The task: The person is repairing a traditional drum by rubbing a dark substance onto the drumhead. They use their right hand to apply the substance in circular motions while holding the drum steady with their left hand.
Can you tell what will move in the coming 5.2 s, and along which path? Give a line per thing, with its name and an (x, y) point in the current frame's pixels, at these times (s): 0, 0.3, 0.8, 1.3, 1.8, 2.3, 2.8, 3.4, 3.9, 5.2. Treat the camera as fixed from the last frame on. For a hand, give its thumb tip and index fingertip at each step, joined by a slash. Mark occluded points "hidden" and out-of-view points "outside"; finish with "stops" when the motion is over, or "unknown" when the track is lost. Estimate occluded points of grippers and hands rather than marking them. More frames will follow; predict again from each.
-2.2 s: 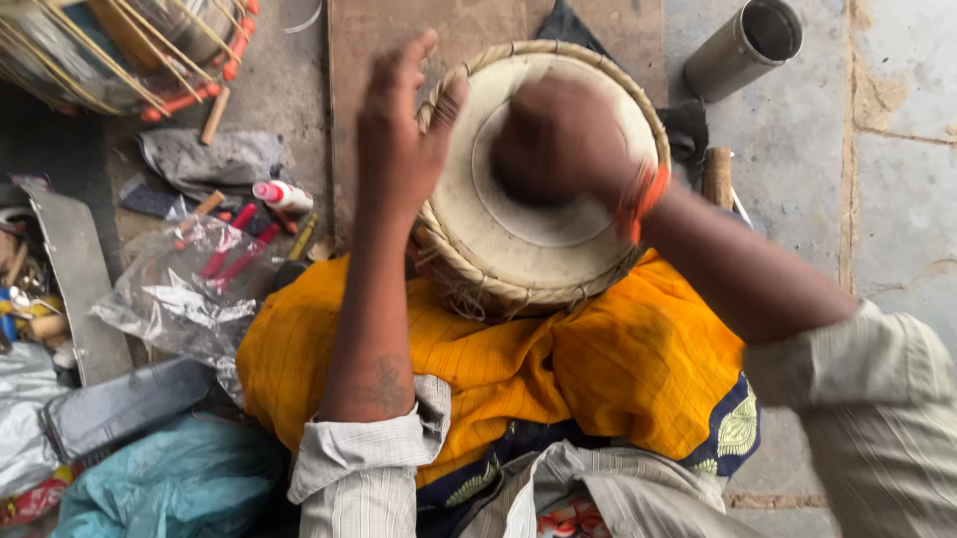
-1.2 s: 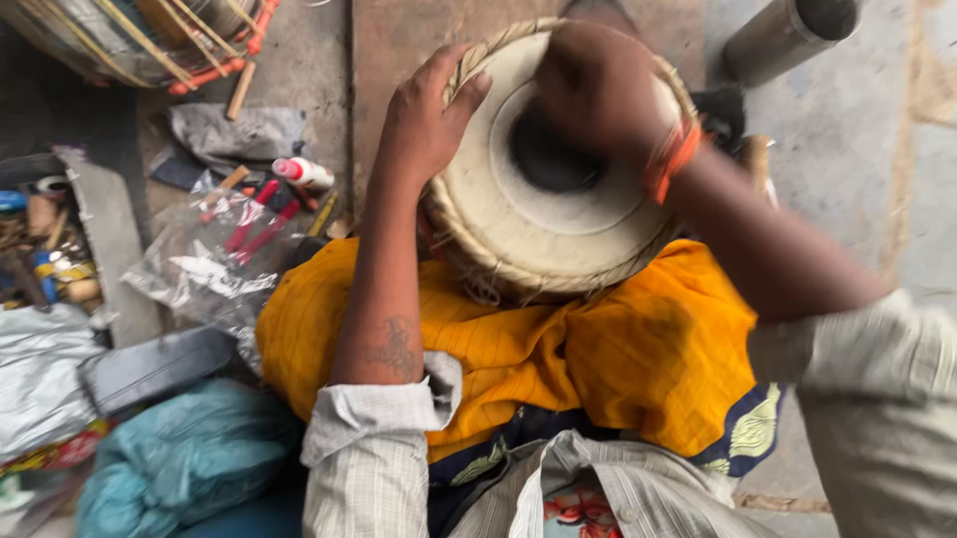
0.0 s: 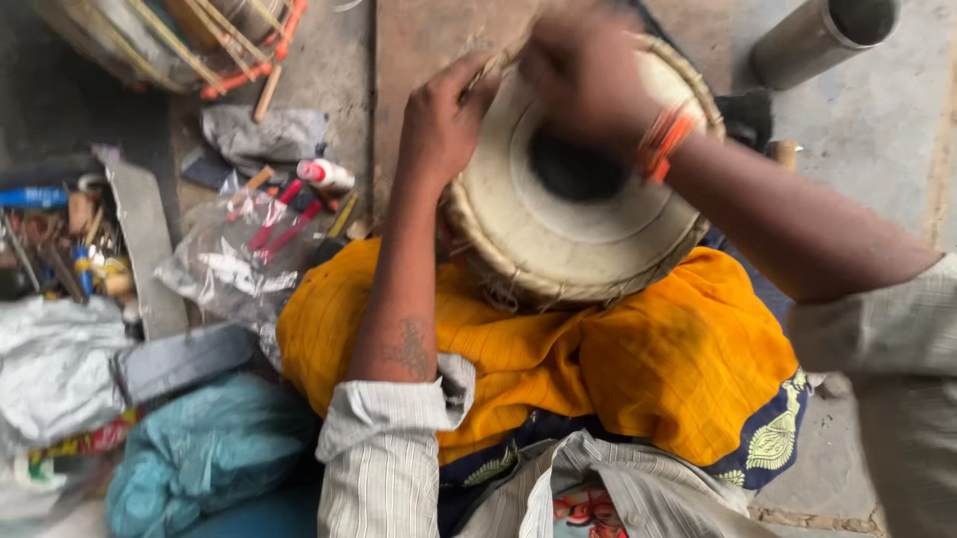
right hand: (518, 98)/(530, 84) (503, 110)/(511, 98) (495, 148)/(502, 127) (509, 160)/(517, 145) (518, 112)/(527, 102) (514, 128)/(513, 116) (517, 110)/(526, 95) (511, 119)/(518, 110) (509, 141)/(508, 120) (594, 149)/(596, 131)

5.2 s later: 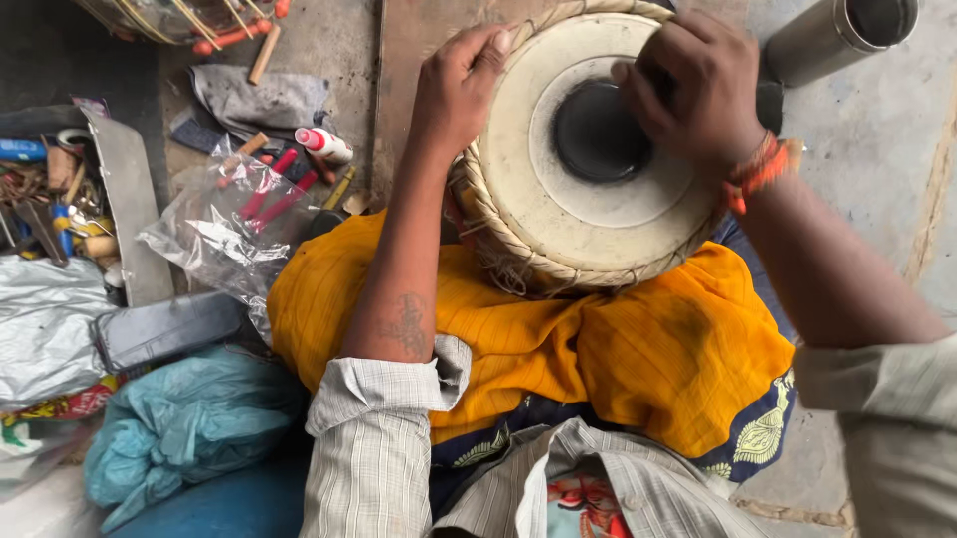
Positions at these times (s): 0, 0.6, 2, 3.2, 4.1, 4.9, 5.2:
tabla drum with cream head and black centre: (595, 149) (604, 142) (573, 140) (572, 135) (583, 148) (572, 141) (572, 142)
left hand: (503, 39)/(507, 25) (498, 42)/(499, 29) (479, 26)/(477, 17) (471, 29)/(461, 21) (576, 108)/(574, 79) (653, 100)/(626, 98) (628, 78)/(620, 85)
right hand: (610, 134)/(613, 116) (516, 129)/(514, 103) (560, 99)/(569, 78) (543, 78)/(563, 57) (620, 49)/outside (646, 57)/(668, 13) (648, 56)/(670, 13)

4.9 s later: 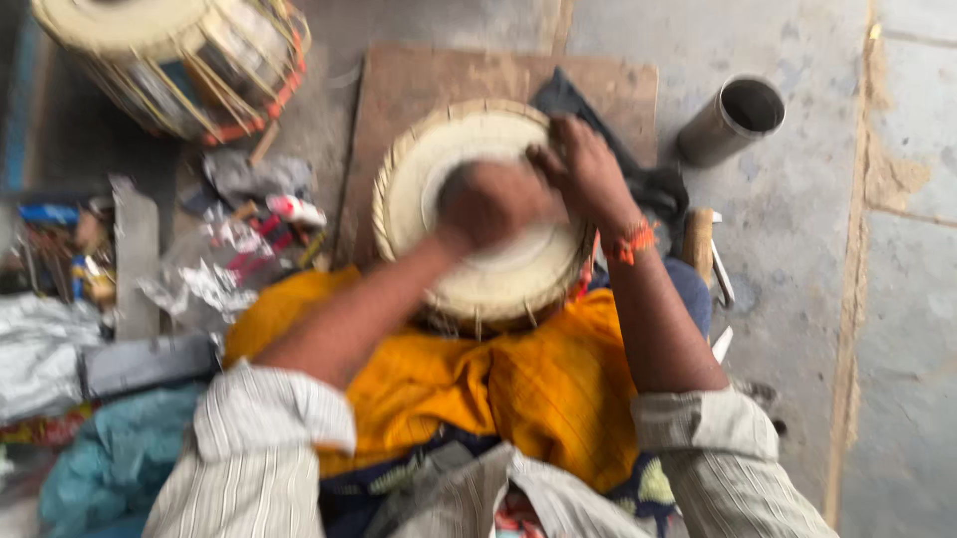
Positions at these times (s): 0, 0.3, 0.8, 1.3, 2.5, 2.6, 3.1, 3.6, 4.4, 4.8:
left hand: (535, 182)/(516, 180) (518, 166)/(515, 171) (519, 158)/(504, 166) (484, 124)/(473, 140) (513, 162)/(496, 174) (525, 173)/(504, 184) (510, 152)/(484, 171) (518, 163)/(497, 179) (490, 140)/(473, 149) (499, 144)/(480, 154)
right hand: (536, 150)/(552, 119) (536, 150)/(553, 119) (535, 147)/(548, 113) (542, 128)/(535, 109) (494, 112)/(491, 104) (488, 110)/(489, 108) (491, 113)/(492, 106) (490, 107)/(494, 106) (482, 111)/(491, 108) (485, 113)/(486, 109)

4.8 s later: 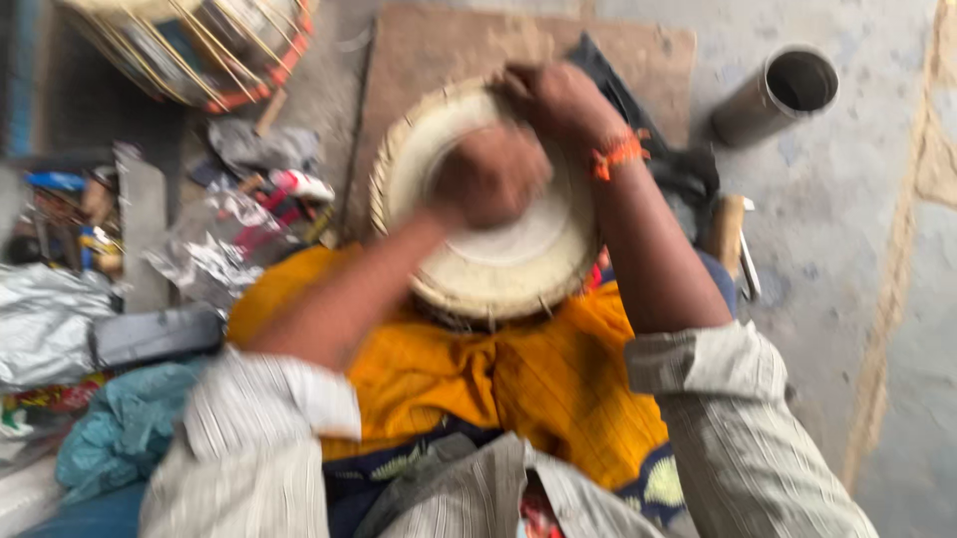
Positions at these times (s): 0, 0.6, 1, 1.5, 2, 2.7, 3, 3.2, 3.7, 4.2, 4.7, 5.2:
left hand: (513, 124)/(493, 135) (527, 146)/(510, 156) (552, 184)/(518, 174) (531, 150)/(509, 149) (512, 140)/(496, 149) (509, 120)/(490, 134) (534, 191)/(511, 196) (529, 178)/(505, 179) (535, 158)/(507, 161) (552, 171)/(523, 166) (536, 138)/(501, 143) (541, 163)/(509, 157)

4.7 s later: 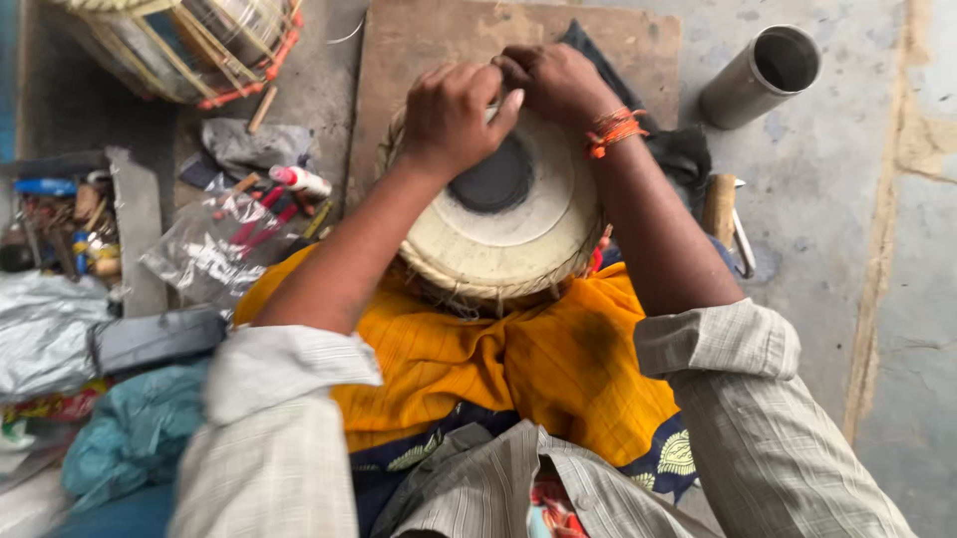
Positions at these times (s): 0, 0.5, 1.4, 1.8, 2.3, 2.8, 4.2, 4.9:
left hand: (539, 125)/(505, 131) (545, 149)/(513, 144) (545, 157)/(512, 153) (526, 138)/(498, 140) (532, 140)/(505, 142) (552, 165)/(515, 161) (548, 146)/(517, 137) (549, 132)/(512, 132)

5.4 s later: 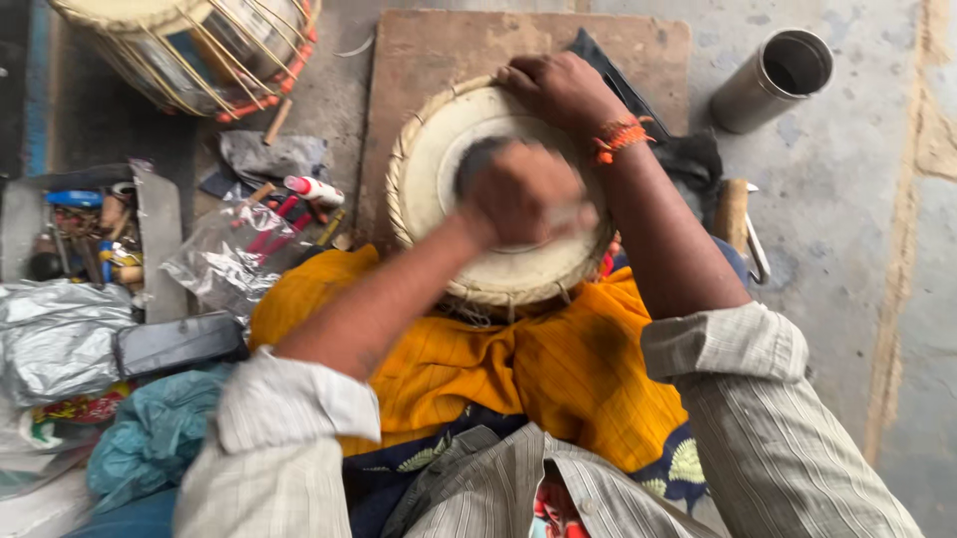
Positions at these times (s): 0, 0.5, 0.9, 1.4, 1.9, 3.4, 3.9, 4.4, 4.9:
tabla drum with cream head and black centre: (502, 196) (497, 199) (501, 194) (504, 199) (519, 206) stops
left hand: (581, 201)/(543, 184) (562, 144)/(532, 137) (573, 156)/(538, 145) (534, 102)/(505, 27) (464, 121)/(468, 99) (459, 116)/(467, 93) (456, 120)/(462, 93) stops
right hand: (508, 78)/(514, 81) (505, 79)/(511, 77) (506, 82)/(509, 77) (498, 173)/(508, 125) (483, 155)/(483, 139) (470, 175)/(477, 171) (482, 162)/(492, 151) (468, 191)/(484, 177) (484, 177)/(496, 165)

